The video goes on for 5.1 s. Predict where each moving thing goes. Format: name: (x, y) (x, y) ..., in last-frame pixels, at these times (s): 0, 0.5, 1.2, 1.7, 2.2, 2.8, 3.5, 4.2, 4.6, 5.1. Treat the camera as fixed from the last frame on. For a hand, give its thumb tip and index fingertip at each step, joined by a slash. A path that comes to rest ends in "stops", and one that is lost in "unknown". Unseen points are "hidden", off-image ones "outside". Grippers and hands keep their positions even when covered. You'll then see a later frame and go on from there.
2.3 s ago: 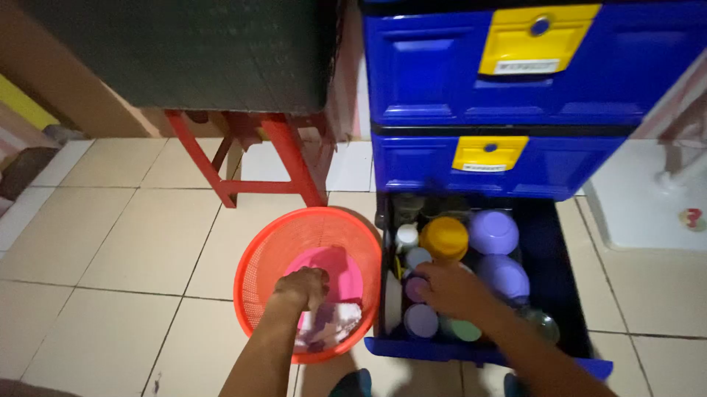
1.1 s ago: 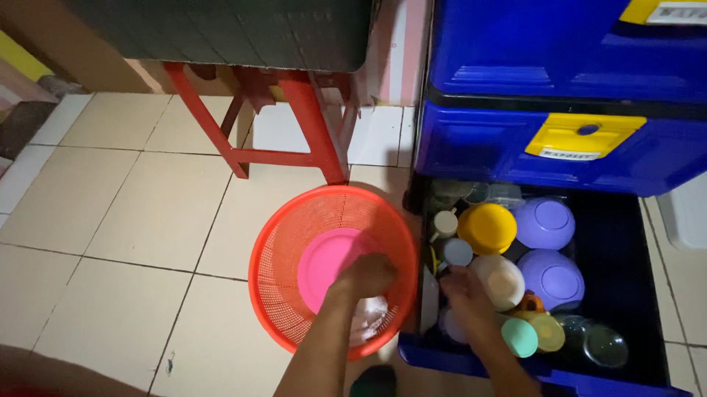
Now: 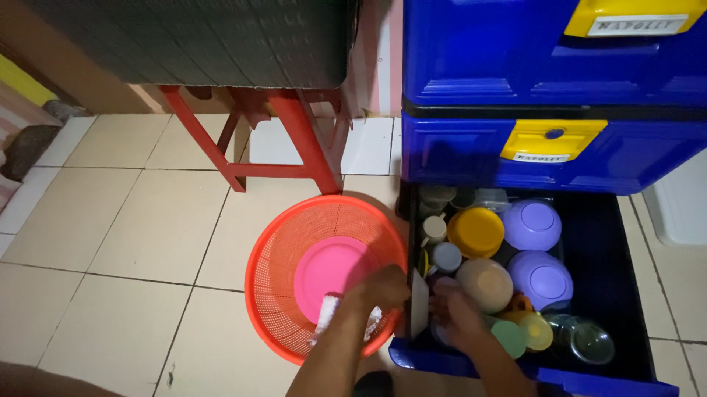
white saucer: (419, 302) (419, 299) (419, 299) (424, 288) (363, 250) (331, 252) (335, 278) stops
left hand: (392, 307)/(389, 302) (394, 302)/(392, 298) (411, 289)/(402, 284) (405, 270)/(397, 269) (330, 245)/(329, 248) (319, 265)/(312, 271) (322, 286)/(313, 291) (326, 302)/(322, 301) (332, 322)/(327, 323) (316, 306)/(317, 311)
right hand: (437, 287)/(434, 288) (445, 284)/(436, 284) (445, 283)/(436, 284) (453, 280)/(440, 280) (399, 253)/(400, 245) (349, 258)/(357, 236) (349, 279)/(357, 263) stops

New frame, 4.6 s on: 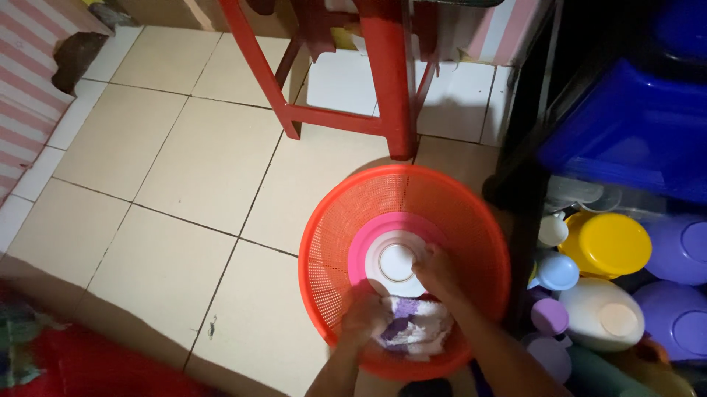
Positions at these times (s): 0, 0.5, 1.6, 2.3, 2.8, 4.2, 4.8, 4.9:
white and purple cloth: (413, 325) (399, 330) (470, 354) outside outside hidden hidden hidden
left hand: (393, 318)/(385, 315) (385, 306)/(383, 310) (444, 309)/(437, 264) outside/(455, 366) (459, 390)/(460, 367) (560, 347)/(565, 327) (571, 342)/(575, 327) (573, 340)/(576, 328)
right hand: (416, 265)/(428, 246) (419, 265)/(427, 245) (492, 337)/(477, 290) outside/(536, 387) outside (601, 321)/(608, 277) (581, 320)/(596, 270) (578, 320)/(592, 268)

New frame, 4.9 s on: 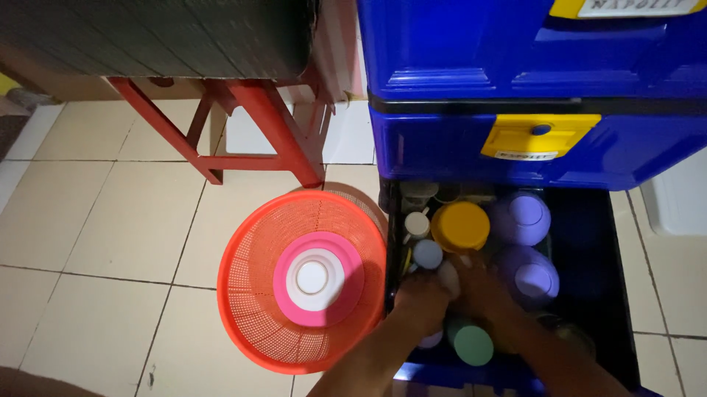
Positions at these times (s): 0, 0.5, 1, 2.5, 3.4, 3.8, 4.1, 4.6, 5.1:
pale pink translucent bowl: (455, 279) (460, 279) (466, 254) (313, 277) (311, 274) (314, 261) (307, 276) stops
left hand: (434, 309)/(438, 300) (437, 306)/(440, 294) (455, 240)/(448, 247) (307, 287)/(291, 273) (307, 282)/(299, 283) (303, 253)/(283, 245) (340, 230)/(345, 224) (447, 256)/(436, 264) (435, 311)/(433, 297)
right hand: (446, 294)/(449, 250) (452, 303)/(454, 247) (446, 250)/(458, 217) (309, 276)/(321, 261) (309, 277)/(323, 258) (312, 266)/(314, 260) (341, 231)/(335, 232) (443, 259)/(452, 253) (453, 303)/(442, 254)

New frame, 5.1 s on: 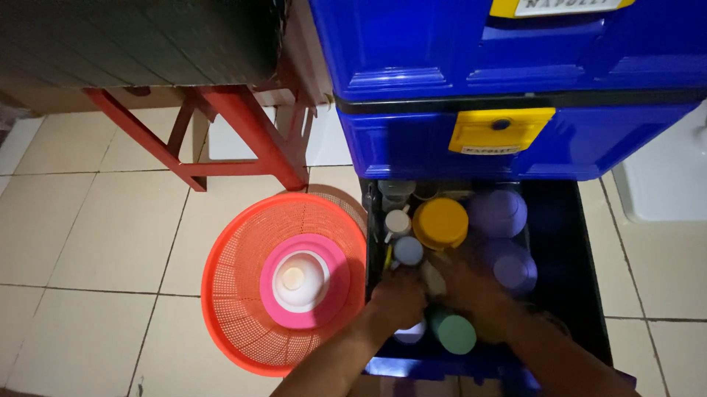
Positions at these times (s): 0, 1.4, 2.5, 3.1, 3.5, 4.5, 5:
cream bowl: (437, 277) (436, 276) (420, 249) (388, 239) (320, 241) (301, 279) (300, 281)
left hand: (420, 306)/(418, 292) (413, 317)/(411, 302) (429, 253)/(411, 230) (369, 233)/(363, 204) (300, 240)/(288, 223) (292, 290)/(289, 278) (288, 287)/(282, 276)
right hand: (438, 298)/(425, 249) (429, 290)/(420, 244) (419, 280)/(418, 225) (413, 236)/(410, 217) (336, 231)/(344, 217) (303, 273)/(309, 265) (302, 277)/(309, 265)

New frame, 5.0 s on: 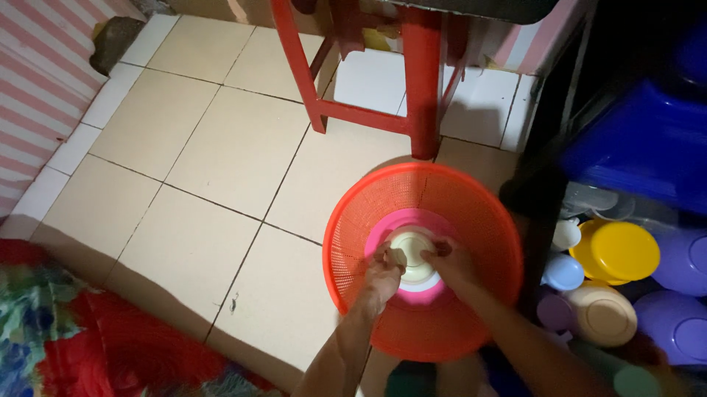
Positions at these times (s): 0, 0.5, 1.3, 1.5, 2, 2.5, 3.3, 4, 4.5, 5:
peach bowl: (601, 315) (601, 315) (601, 315) (601, 315) (593, 304) (591, 301) (593, 301) (603, 305) (619, 295) (635, 263)
left hand: (398, 256)/(391, 243) (398, 259)/(397, 244) (608, 283)/(628, 254) (634, 308)/(649, 281) (589, 302)/(582, 282) (592, 314)/(578, 292) (591, 310)/(577, 293) (601, 296)/(589, 271) (607, 282)/(591, 250) (616, 261)/(587, 232)
right hand: (422, 253)/(428, 242) (421, 255)/(431, 242) (628, 246)/(612, 230) (653, 282)/(653, 265) (592, 299)/(589, 276) (584, 294)/(585, 265) (593, 299)/(592, 271) (602, 300)/(597, 270) (635, 293)/(624, 270) (670, 259)/(658, 243)

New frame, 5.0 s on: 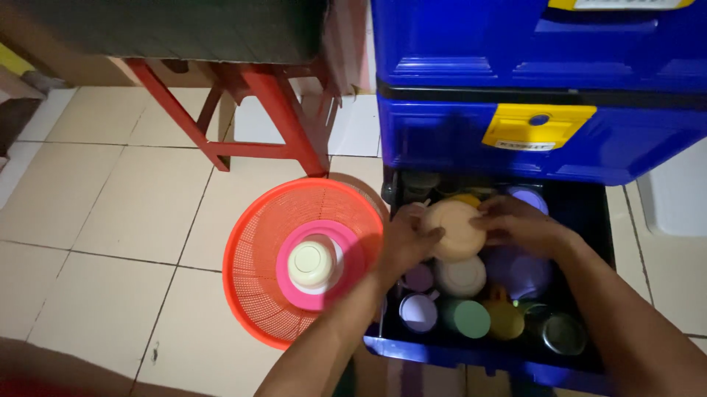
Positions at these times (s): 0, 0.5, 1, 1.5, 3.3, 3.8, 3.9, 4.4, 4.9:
peach bowl: (453, 229) (360, 209) (300, 248) (309, 264) stops
left hand: (442, 231)/(427, 213) (338, 214)/(319, 199) (284, 256)/(274, 248) (297, 269)/(291, 264) (284, 260)/(268, 252) (356, 238)/(354, 215) (392, 238)/(391, 214) (454, 271)/(452, 251) (470, 271)/(456, 250)
right hand: (477, 221)/(476, 211) (377, 200)/(388, 193) (310, 238)/(322, 230) (309, 253)/(319, 243) (317, 251)/(326, 242) (368, 224)/(367, 215) (396, 224)/(391, 213) (476, 255)/(478, 252) (471, 263)/(475, 237)

